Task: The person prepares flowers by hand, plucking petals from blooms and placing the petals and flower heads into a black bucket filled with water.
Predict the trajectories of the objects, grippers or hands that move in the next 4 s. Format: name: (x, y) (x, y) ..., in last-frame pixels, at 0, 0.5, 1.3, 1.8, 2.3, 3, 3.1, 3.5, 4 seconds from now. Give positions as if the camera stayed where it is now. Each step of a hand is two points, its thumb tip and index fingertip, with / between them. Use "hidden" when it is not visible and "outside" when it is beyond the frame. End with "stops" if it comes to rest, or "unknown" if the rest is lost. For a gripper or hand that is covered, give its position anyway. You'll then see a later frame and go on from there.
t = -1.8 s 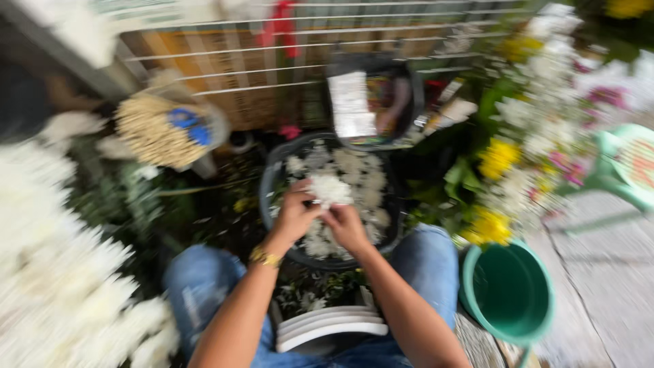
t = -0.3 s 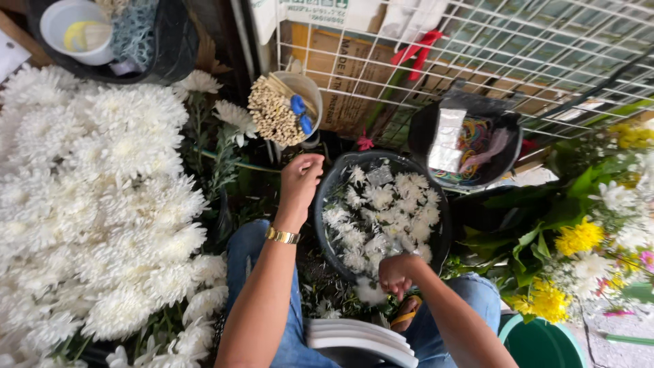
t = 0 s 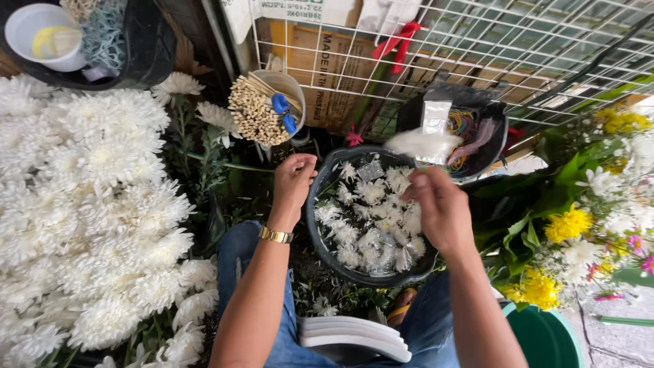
white chrysanthemum with short stem: (419, 145) (374, 191) (346, 179) (327, 160) (365, 194) (360, 162) (352, 156) (339, 146) (372, 176)
left hand: (314, 162)/(314, 157) (343, 190)/(338, 194) (357, 191)/(358, 192) (339, 174)/(343, 172) (359, 210)/(363, 214) (336, 179)/(342, 186) (335, 178)/(340, 185) (347, 176)/(341, 184) (369, 221)/(355, 217)
right hand: (417, 178)/(407, 180) (372, 215)/(363, 216) (358, 217)/(348, 228) (339, 235)/(344, 207) (350, 233)/(356, 222) (341, 257)/(338, 258) (334, 243)/(337, 246) (342, 249)/(343, 249) (383, 209)/(383, 209)

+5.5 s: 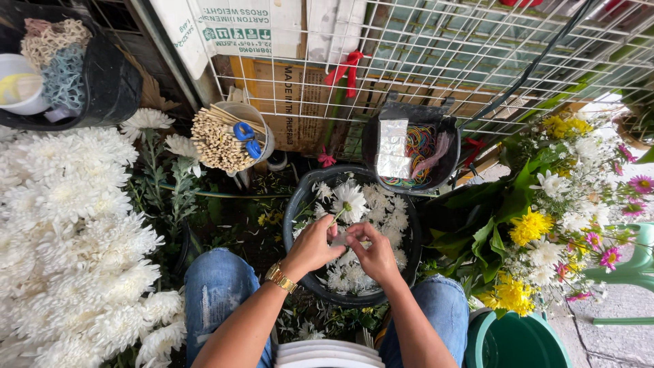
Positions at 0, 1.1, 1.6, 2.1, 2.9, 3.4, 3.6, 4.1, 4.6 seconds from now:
white chrysanthemum with short stem: (348, 203) (350, 196) (353, 199) (329, 190) (306, 144) (272, 154) (273, 164) (286, 163) (296, 164)
left hand: (341, 248)/(335, 238) (341, 246)/(338, 230) (340, 248)/(339, 233) (316, 232)/(317, 224) (293, 175)/(311, 181) (308, 180)/(313, 180) (306, 183)/(313, 182) (314, 187)/(317, 180) (320, 190)/(322, 181)
right hand: (346, 239)/(347, 232) (347, 237)/(349, 234) (346, 244)/(347, 242) (341, 247)/(339, 239) (310, 265)/(318, 265) (328, 265)/(327, 264) (325, 271)/(327, 270) stops

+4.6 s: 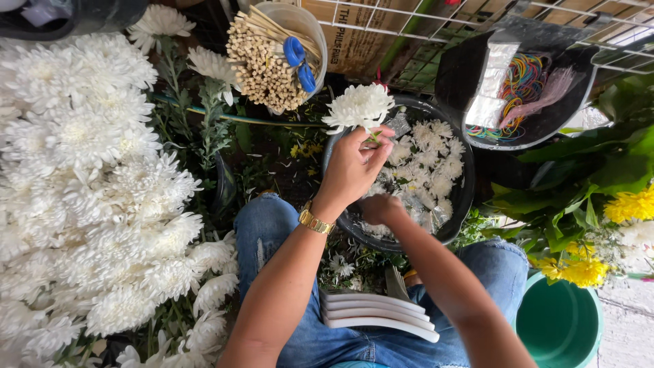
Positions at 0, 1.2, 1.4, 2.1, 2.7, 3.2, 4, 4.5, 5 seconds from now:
white chrysanthemum with short stem: (360, 108) (400, 144) (397, 162) (391, 149) (374, 140) (329, 130) (350, 130) (350, 126) (359, 131)
left hand: (390, 146)/(391, 133) (415, 192)/(416, 181) (404, 206)/(391, 194) (394, 192)/(392, 189) (385, 185)/(387, 167) (359, 165)/(357, 149) (371, 158)/(367, 151) (368, 159)/(368, 147) (373, 168)/(374, 155)
right hand: (362, 215)/(365, 210) (417, 198)/(421, 184) (415, 195)/(419, 184) (485, 119)/(488, 120) (418, 184)/(418, 176) (371, 177)/(373, 168) (356, 183)/(361, 178) (366, 177)/(369, 178) (522, 115)/(531, 104)

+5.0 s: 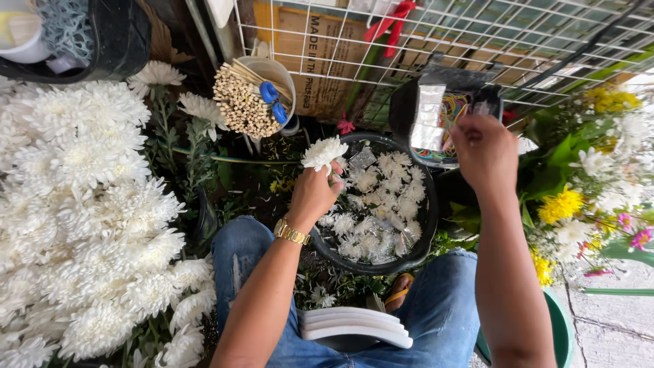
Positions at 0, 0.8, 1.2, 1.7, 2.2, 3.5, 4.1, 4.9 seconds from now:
white chrysanthemum with short stem: (325, 154) (346, 176) (358, 182) (349, 177) (369, 181) (344, 180) (348, 175) (313, 168)
thin wooden skewer: hidden hidden hidden hidden hidden (341, 239) (373, 203) (362, 200)
left hand: (338, 185)/(339, 174) (355, 212)/(355, 203) (367, 216)/(358, 209) (352, 202)/(351, 202) (357, 210)/(356, 211) (351, 215)/(354, 202) (357, 208)/(358, 201) (352, 190)/(347, 174)
right hand: (451, 134)/(456, 126) (356, 213)/(355, 204) (362, 211)/(361, 205) (356, 158)/(356, 148) (278, 124)/(279, 125) (363, 222)/(362, 215) (376, 206)/(372, 199) (378, 206)/(377, 205)

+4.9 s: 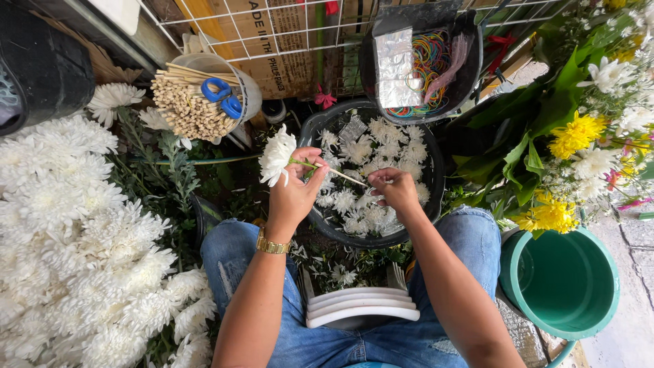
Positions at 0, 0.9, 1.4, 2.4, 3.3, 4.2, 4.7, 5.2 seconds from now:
white chrysanthemum with short stem: (279, 156) (308, 138) (292, 146) (299, 151) (301, 149) (272, 137) (299, 128) (296, 136)
thin wooden skewer: (346, 177) (347, 166) (363, 175) hidden hidden hidden hidden hidden
small clear plastic sleeve: hidden (371, 181) (371, 177) (372, 168) outside hidden hidden hidden
left hand: (326, 171)/(317, 154) (361, 171)/(354, 158) (335, 158)/(331, 148) (352, 167)/(340, 160) (347, 176)/(338, 165) (313, 165)/(316, 148) (310, 156)/(323, 153) (320, 162)/(325, 156)
right hand: (370, 178)/(370, 176) (373, 191)/(364, 175) (385, 161)/(385, 154) (388, 162)/(387, 160) outside (388, 194)/(390, 197) (382, 167)/(381, 171) (383, 199)/(378, 191)

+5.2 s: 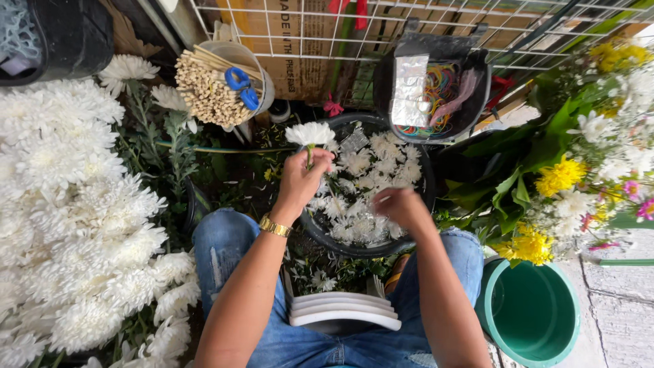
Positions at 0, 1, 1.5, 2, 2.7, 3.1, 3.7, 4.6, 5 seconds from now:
white chrysanthemum with short stem: (310, 136) (324, 143) (321, 143) (343, 154) (341, 154) (342, 154) (290, 112) (294, 113) (300, 123)
small clear plastic sleeve: hidden hidden (353, 165) (357, 179) (353, 184) (354, 181) hidden hidden hidden
left hand: (329, 164)/(334, 160) (343, 168)/(343, 165) (349, 173)/(346, 171) (352, 181)/(350, 181) (346, 187)/(342, 184) (351, 187)/(341, 184) (295, 134)/(309, 137) (318, 131)/(324, 132) (319, 133)/(325, 134)
right hand: (378, 211)/(374, 202) (411, 175)/(410, 168) (358, 179)/(356, 175) (368, 170)/(365, 175) (353, 187)/(355, 180) (360, 183)/(359, 177) (331, 186)/(340, 187) (341, 166)/(360, 184) (350, 192)/(343, 182)

